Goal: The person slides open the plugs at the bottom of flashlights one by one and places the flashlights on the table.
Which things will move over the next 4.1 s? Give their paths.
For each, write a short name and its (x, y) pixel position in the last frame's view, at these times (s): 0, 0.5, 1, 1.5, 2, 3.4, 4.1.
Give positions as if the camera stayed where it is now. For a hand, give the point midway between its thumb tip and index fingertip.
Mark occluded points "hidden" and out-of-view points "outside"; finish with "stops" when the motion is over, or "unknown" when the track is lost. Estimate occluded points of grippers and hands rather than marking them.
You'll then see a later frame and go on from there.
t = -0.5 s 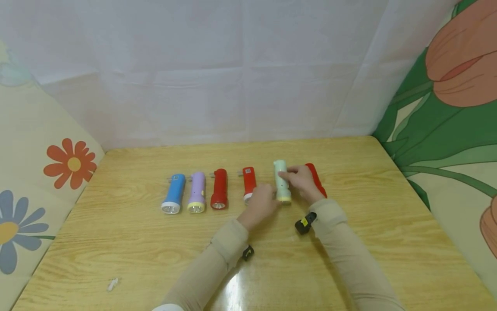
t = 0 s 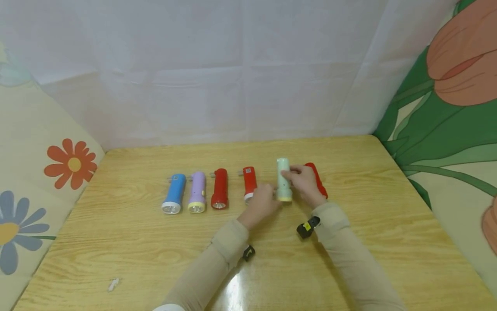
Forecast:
left hand: (282, 201) (286, 200) (284, 199) (281, 199) (279, 199) (270, 185) (280, 165)

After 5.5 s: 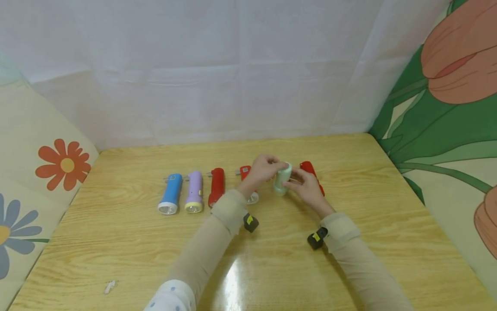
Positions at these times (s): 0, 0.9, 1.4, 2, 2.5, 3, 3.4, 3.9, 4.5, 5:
left hand: (288, 166) (290, 166) (290, 166) (287, 165) (287, 164) (286, 163) (285, 164) (285, 163) (278, 162) (270, 171)

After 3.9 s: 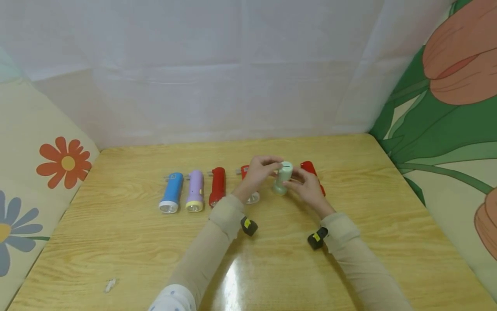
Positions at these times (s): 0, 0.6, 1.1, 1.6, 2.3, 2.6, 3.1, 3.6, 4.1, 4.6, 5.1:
left hand: (286, 163) (279, 162) (271, 170) (272, 181) (283, 186) (283, 187) (285, 191) stops

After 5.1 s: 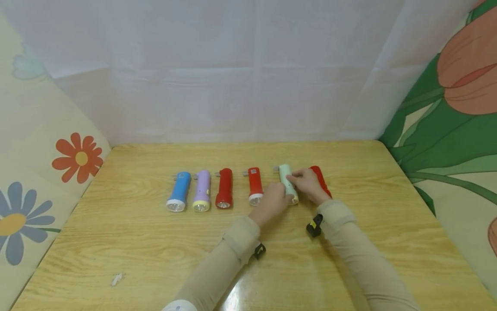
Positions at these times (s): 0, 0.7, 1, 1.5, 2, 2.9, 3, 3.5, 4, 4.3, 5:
left hand: (293, 197) (293, 198) (292, 198) (291, 194) (288, 190) (312, 197) (314, 196) (325, 200) stops
right hand: (292, 177) (291, 177) (292, 177) (295, 177) (304, 177) (329, 173) (331, 173) (329, 171) (324, 176) (322, 177) (320, 179)

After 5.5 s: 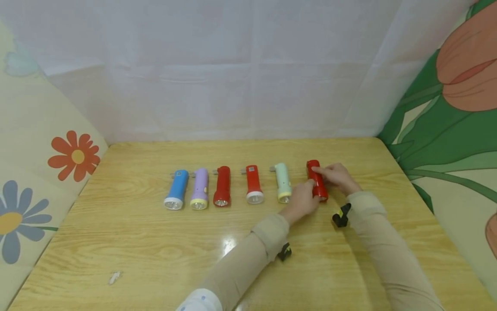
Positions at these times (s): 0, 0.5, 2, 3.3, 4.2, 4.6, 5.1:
right hand: (317, 174) (322, 169) (323, 164) (325, 168) (325, 175) (325, 177) (325, 180)

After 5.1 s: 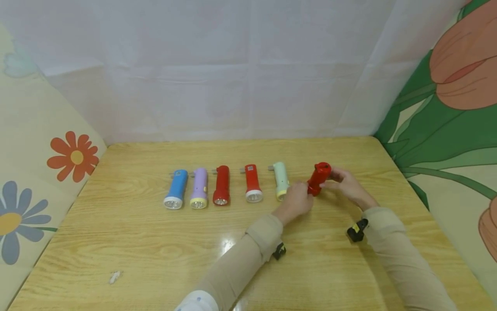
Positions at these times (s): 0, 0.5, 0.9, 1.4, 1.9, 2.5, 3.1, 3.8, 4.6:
left hand: (313, 196) (309, 179) (311, 169) (320, 161) (326, 164) stops

